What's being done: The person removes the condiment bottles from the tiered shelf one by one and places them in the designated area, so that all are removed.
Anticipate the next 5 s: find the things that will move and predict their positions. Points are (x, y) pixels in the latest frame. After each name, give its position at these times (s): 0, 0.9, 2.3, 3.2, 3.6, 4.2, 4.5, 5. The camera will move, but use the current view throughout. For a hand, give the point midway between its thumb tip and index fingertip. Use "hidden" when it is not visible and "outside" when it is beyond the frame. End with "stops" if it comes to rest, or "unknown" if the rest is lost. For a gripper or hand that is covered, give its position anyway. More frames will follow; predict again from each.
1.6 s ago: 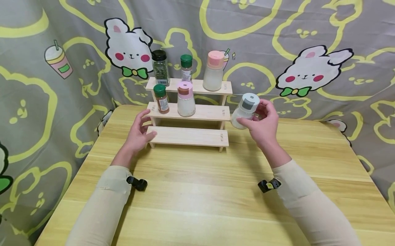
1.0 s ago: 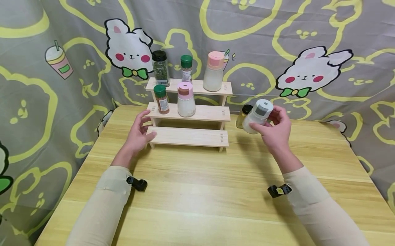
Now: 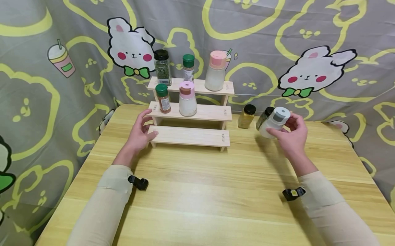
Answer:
glass shaker with gray-blue lid: (275, 123) (288, 122) stops
right hand: (278, 122) (293, 121) (292, 119) (292, 121) (293, 121) (293, 122) (295, 123) (296, 126)

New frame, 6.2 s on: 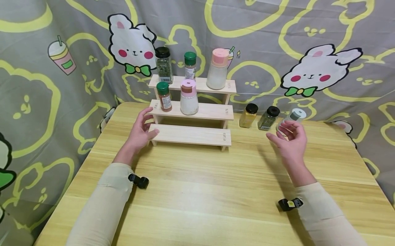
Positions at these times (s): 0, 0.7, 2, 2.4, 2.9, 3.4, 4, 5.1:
right hand: (278, 128) (259, 126) (222, 109) (215, 107) (208, 104) (201, 100) (195, 98) (189, 95)

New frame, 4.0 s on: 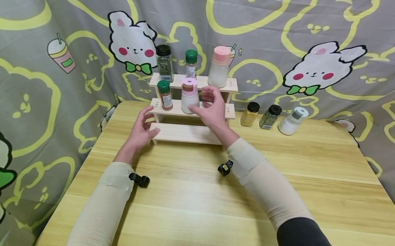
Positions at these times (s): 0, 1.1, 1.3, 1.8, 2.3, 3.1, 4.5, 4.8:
glass shaker with lilac and brown lid: (189, 96) (190, 96) (189, 96) (191, 96) (196, 96) (212, 97) (244, 104) (250, 106)
right hand: (196, 96) (190, 93) (190, 93) (191, 93) (197, 94) (213, 96) (247, 104) (252, 106)

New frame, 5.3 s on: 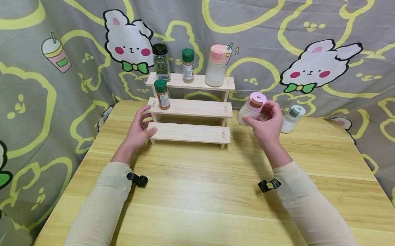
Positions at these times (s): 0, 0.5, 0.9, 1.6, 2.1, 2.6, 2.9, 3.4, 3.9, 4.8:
glass shaker with lilac and brown lid: (252, 109) (253, 115) (251, 119) (249, 124) (248, 126) (246, 128) (246, 128) (246, 129) (246, 129) (241, 129)
right hand: (254, 109) (255, 115) (254, 120) (252, 125) (252, 126) (251, 129) (250, 129) (250, 129) (251, 124) (251, 111)

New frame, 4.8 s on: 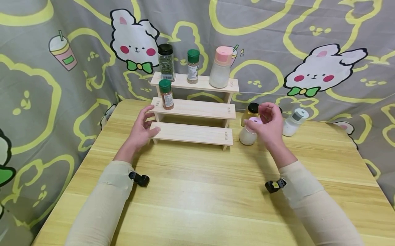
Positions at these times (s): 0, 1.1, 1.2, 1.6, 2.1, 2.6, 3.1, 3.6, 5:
right hand: (255, 113) (231, 105) (228, 104) (217, 102) (205, 102) (193, 99) (183, 97) (173, 93) (166, 91)

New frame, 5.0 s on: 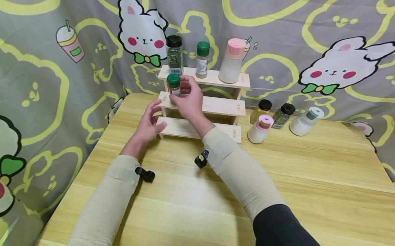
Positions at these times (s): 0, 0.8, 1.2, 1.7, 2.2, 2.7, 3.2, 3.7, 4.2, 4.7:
green-capped bottle of red spice: (175, 89) (179, 87) (184, 88) (198, 91) (215, 91) (231, 90) (247, 91) (262, 92) (277, 94) (291, 101)
right hand: (174, 86) (178, 84) (184, 85) (197, 88) (215, 88) (231, 88) (247, 88) (263, 88) (279, 91) (294, 98)

